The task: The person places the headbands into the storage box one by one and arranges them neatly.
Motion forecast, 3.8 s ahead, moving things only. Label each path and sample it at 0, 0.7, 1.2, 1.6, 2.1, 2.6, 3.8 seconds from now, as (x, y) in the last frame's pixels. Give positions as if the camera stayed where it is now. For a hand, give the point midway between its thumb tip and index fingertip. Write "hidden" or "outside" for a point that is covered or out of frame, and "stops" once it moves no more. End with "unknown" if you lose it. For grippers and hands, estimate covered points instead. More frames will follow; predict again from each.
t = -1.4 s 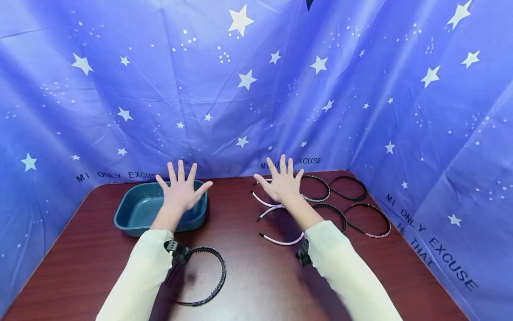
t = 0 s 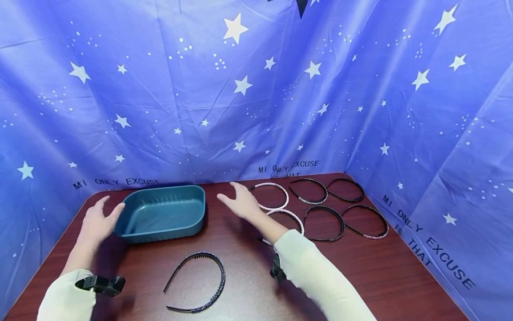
teal plastic storage box: (161, 213) (162, 213) (164, 213) (166, 213) (183, 208) (200, 205) (212, 206)
left hand: (114, 200) (114, 212) (119, 213) (123, 213) (142, 208) (161, 203) (174, 203)
right hand: (227, 188) (206, 209) (203, 212) (207, 210) (224, 205) (239, 204) (251, 204)

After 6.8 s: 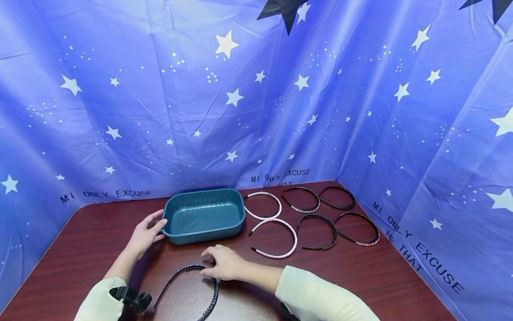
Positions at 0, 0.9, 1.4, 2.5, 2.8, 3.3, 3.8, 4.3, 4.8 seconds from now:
black toothed headband: (188, 294) (188, 293) (190, 293) (205, 279) (208, 271) (214, 259) (220, 247) (225, 236) (226, 228)
right hand: (204, 268) (203, 273) (204, 270) (220, 254) (224, 247) (230, 237) (237, 226) (242, 217) (244, 211)

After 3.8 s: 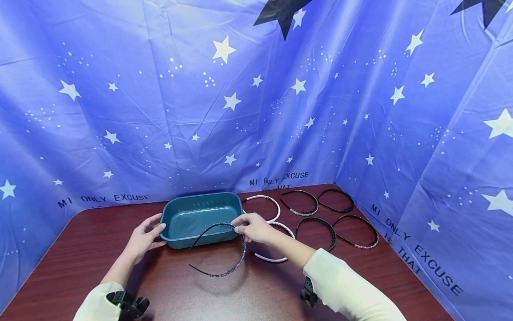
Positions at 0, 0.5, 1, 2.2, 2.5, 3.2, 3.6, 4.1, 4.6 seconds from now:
black toothed headband: (218, 251) (223, 239) (225, 231) (220, 222) (219, 219) (218, 212) (215, 210) (214, 212) (212, 215)
right hand: (235, 229) (240, 220) (243, 214) (240, 206) (239, 203) (237, 197) (236, 196) (235, 199) (230, 204)

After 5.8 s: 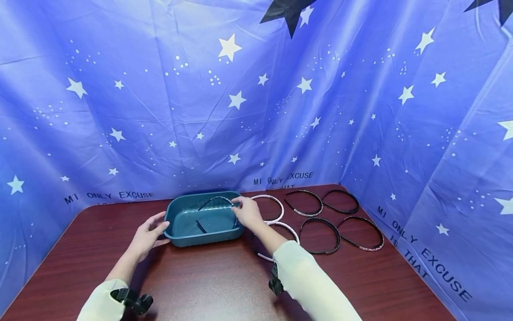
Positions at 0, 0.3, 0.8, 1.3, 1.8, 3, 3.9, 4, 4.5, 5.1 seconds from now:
right hand: (234, 205) (236, 207) (238, 208) (239, 208) (240, 207) (272, 205) (314, 204) (319, 204) (342, 211) (351, 220)

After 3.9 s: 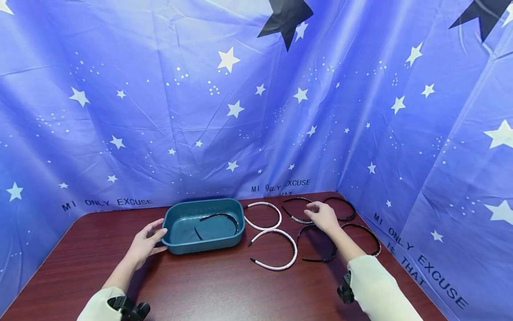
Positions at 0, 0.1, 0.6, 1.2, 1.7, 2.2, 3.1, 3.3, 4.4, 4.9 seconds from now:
right hand: (311, 210) (316, 210) (339, 217) (348, 226) (358, 229) (369, 233) (372, 235) (373, 235) (379, 240) (379, 235)

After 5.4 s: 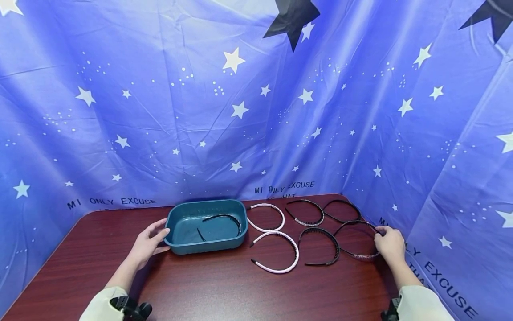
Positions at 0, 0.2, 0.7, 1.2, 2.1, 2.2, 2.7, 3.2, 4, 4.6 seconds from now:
thin dark headband with pink beads: (358, 239) (358, 237) (358, 233) (356, 228) (339, 223) (336, 223) (326, 217) (318, 214) (306, 210) (294, 211)
right hand: (385, 233) (386, 231) (387, 225) (385, 223) (364, 221) (362, 220) (354, 217) (345, 212) (332, 208) (321, 208)

